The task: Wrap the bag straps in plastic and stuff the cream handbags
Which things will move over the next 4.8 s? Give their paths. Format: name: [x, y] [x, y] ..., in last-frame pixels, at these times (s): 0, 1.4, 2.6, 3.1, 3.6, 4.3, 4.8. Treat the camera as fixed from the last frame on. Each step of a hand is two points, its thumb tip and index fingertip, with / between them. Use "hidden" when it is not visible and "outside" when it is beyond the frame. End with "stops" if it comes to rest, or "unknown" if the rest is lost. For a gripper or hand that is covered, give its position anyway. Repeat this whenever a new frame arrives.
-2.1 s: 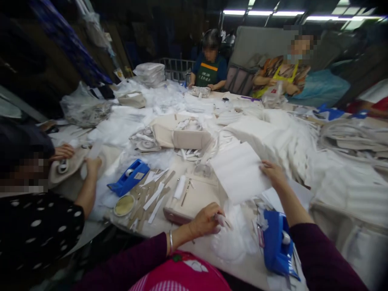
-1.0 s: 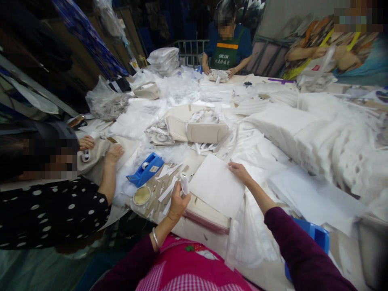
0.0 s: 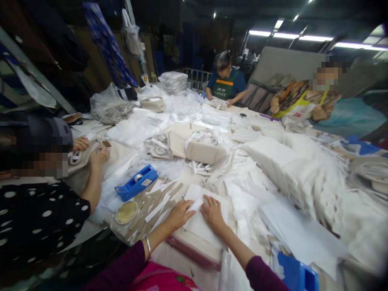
plastic-sleeved cream bag strap: hidden hidden hidden [229, 161] [199, 196] [209, 241] [215, 208]
left hand: [193, 213]/[194, 205] [197, 236]/[203, 224] unknown

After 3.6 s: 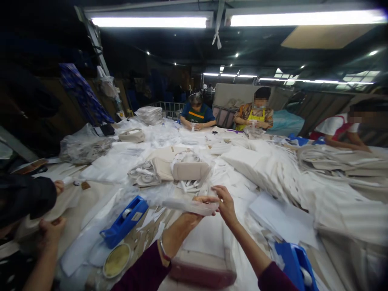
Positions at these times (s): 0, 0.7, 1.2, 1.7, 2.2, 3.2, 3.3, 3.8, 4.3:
plastic-sleeved cream bag strap: [194, 207] [211, 244] [209, 212] [209, 208] [206, 207] [204, 203] [207, 205] [211, 206] [214, 207]
right hand: [216, 196]/[213, 192] [213, 262]/[206, 256] [214, 251]/[213, 251] [216, 227]/[216, 233] [216, 226]/[207, 225] [208, 228]/[206, 231] [209, 230]/[206, 232] [213, 227]/[211, 231] [220, 232]/[214, 234]

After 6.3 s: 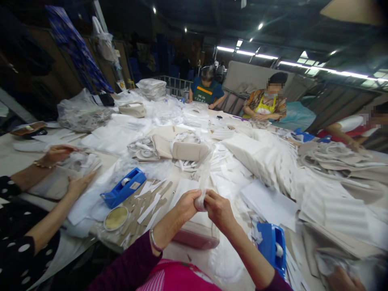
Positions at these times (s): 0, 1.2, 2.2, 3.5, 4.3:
plastic-sleeved cream bag strap: [202, 194] [202, 192] [212, 201] [207, 190] [208, 194]
right hand: [209, 201]/[203, 204] [202, 205]/[196, 204] [207, 210]/[206, 210] [209, 198]/[208, 196] [208, 200]/[207, 200]

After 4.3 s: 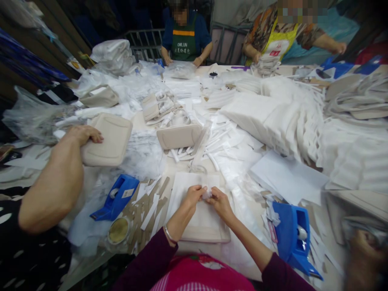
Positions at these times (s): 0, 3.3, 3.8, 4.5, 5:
plastic-sleeved cream bag strap: [207, 193] [210, 226] [206, 228] [214, 217] [217, 213]
short tan strip: hidden [140, 224] [135, 230] [223, 186] [233, 168]
left hand: [208, 187]/[205, 193] [205, 225]/[212, 219] [203, 225]/[210, 222] [215, 211]/[215, 214] [219, 210]/[218, 214]
right hand: [208, 200]/[207, 201] [148, 221]/[148, 226] [144, 222]/[142, 224] [225, 189]/[226, 189] [232, 167]/[231, 167]

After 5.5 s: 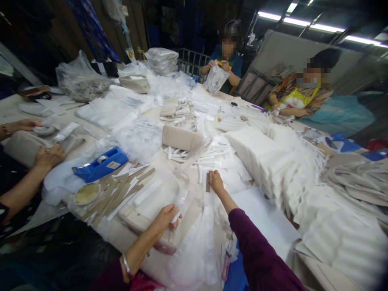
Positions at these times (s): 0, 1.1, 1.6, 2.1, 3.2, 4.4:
plastic-sleeved cream bag strap: [179, 210] [180, 209] [178, 209] [178, 211] [173, 219] [177, 214]
short tan strip: [209, 182] [208, 181] [208, 181] [207, 181] [200, 182] [190, 220]
right hand: [211, 182]/[209, 173] [211, 186]/[207, 183] [211, 190]/[207, 189] [211, 189]/[204, 187] [141, 179]/[136, 177] [197, 220]/[201, 223]

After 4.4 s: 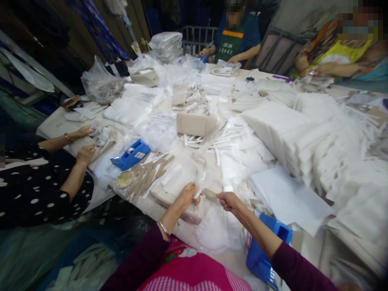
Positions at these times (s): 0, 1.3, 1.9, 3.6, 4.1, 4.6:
short tan strip: [210, 195] [206, 191] [194, 186] hidden hidden hidden
right hand: [217, 196]/[221, 198] [212, 194]/[208, 188] [201, 185]/[199, 187] [198, 188]/[193, 192] [201, 185]/[191, 186] [202, 184]/[196, 180]

